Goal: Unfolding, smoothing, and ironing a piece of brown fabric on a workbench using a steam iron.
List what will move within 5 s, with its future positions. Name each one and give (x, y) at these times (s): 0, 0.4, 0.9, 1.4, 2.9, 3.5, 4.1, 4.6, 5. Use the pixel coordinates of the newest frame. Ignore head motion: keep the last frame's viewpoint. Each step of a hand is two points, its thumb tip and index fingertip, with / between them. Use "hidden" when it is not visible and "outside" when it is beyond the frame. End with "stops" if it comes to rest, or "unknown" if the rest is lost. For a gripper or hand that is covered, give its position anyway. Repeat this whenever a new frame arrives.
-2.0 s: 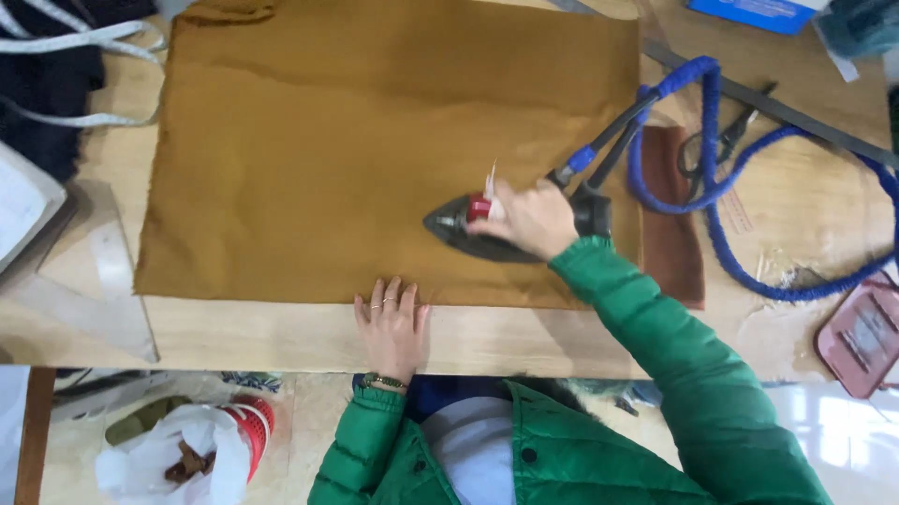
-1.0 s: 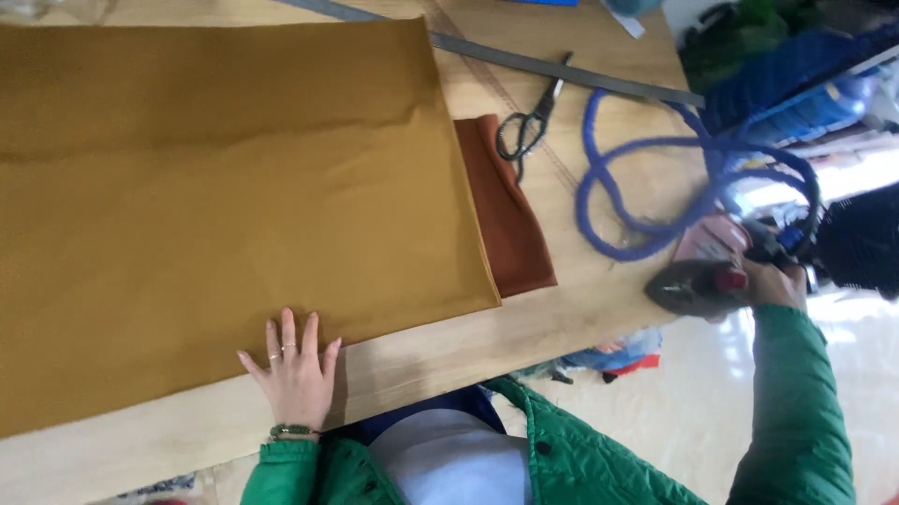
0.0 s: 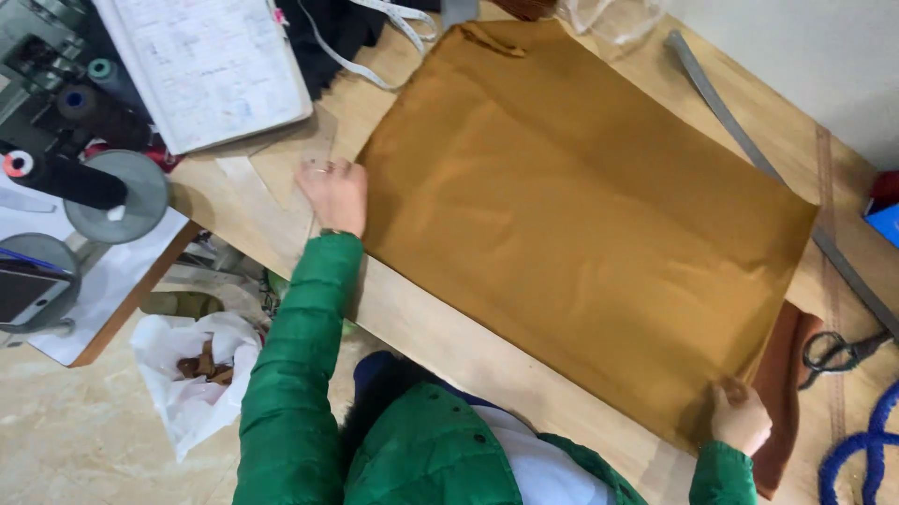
mustard-brown fabric: (576, 231) (568, 224) (553, 213) (548, 209) (584, 169) (600, 199) (721, 130) (657, 168) (598, 219)
left hand: (354, 180)/(350, 180) (367, 185)/(379, 183) (375, 158)/(358, 161) (377, 128)/(374, 127) (381, 157)/(387, 166) (396, 124)/(411, 115) outside (431, 104)/(432, 93) (388, 195)/(370, 198)
right hand: (715, 381)/(730, 377) (724, 392)/(735, 382) (716, 391)/(735, 394) (734, 382)/(737, 384) (754, 398)/(731, 390) (848, 438)/(853, 433) outside outside (764, 432)/(767, 443)

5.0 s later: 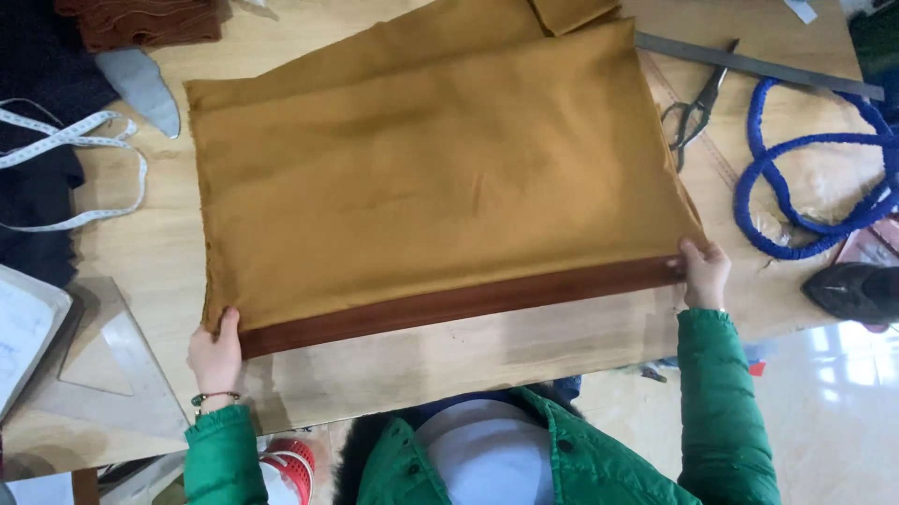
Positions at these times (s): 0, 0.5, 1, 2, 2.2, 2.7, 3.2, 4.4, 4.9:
steam iron with red handle and blue hose: (857, 292) (857, 292) (857, 292) (857, 292) (857, 292) (868, 294) (618, 226) (614, 188) (570, 241)
left hand: (236, 304)/(228, 314) (271, 310)/(216, 299) (589, 266)/(572, 230) (626, 260)/(608, 224) (656, 271)/(639, 233) (547, 223)/(523, 194) (614, 323)/(602, 282) (443, 256)/(418, 234) (367, 292)/(328, 285)
right hand: (683, 234)/(691, 240) (665, 253)/(695, 233) (664, 171)/(675, 162) (670, 251)/(679, 218) (815, 269)/(872, 238) (898, 275)/outside (636, 237)/(650, 199) (615, 187)/(636, 156) (560, 261)/(575, 221)

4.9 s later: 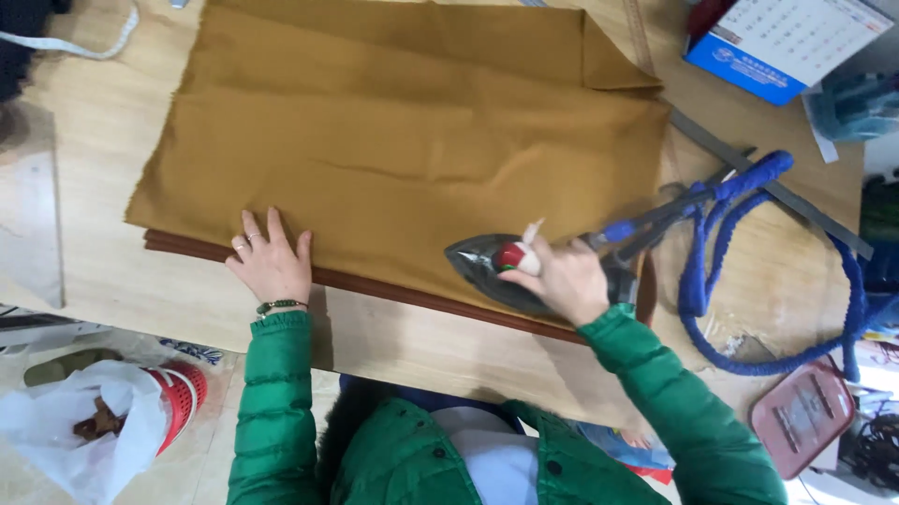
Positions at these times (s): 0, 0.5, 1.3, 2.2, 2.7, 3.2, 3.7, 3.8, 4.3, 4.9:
steam iron with red handle and blue hose: (530, 271) (421, 191) (239, 175) (226, 155) (310, 191) (362, 220) (422, 155) (423, 151) (503, 266) (576, 226)
left hand: (308, 234)/(272, 211) (261, 250)/(219, 228) (244, 247)/(203, 230) (239, 247)/(197, 232) (240, 247)/(195, 231) (237, 247)/(193, 231) (236, 248)/(188, 231) (234, 247)/(186, 230) (232, 249)/(182, 231) (351, 291)/(323, 253)
right hand: (502, 276)/(533, 244) (399, 173)/(438, 152) (201, 163)/(256, 133) (176, 126)/(238, 113) (275, 167)/(328, 150) (342, 211)/(375, 167) (396, 133)/(434, 99) (397, 129)/(438, 106) (482, 268)/(512, 226) (562, 216)/(595, 203)

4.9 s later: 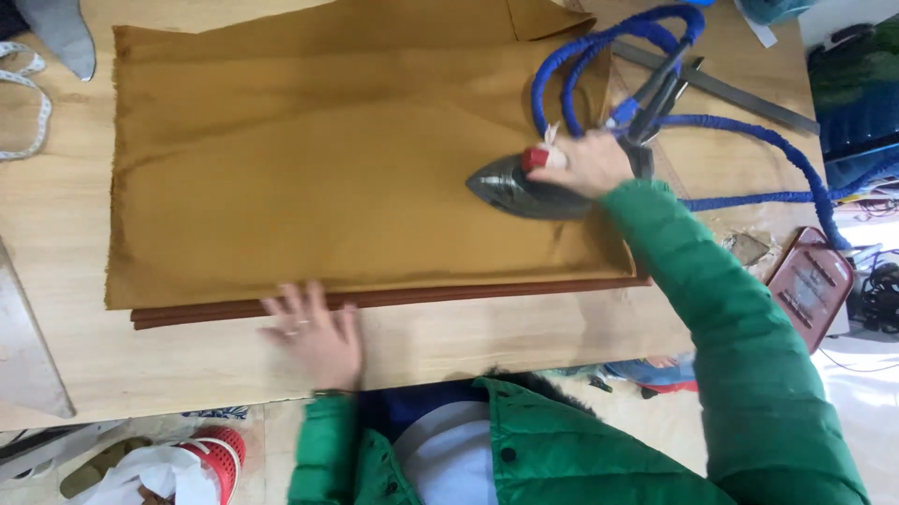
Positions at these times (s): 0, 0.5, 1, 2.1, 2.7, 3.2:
steam iron with red handle and blue hose: (548, 182) (566, 192) (575, 226) (572, 226) (641, 273) (799, 308)
left hand: (351, 311)/(312, 282) (469, 305)/(450, 273) (463, 296)/(441, 268) (464, 292)/(441, 269) (456, 294)/(432, 271) (448, 293)/(429, 272)
right hand: (531, 177)/(559, 154) (551, 184)/(577, 158) (557, 230)/(585, 204) (634, 252)/(639, 197) (651, 261)/(636, 244) (829, 303)/(815, 292)

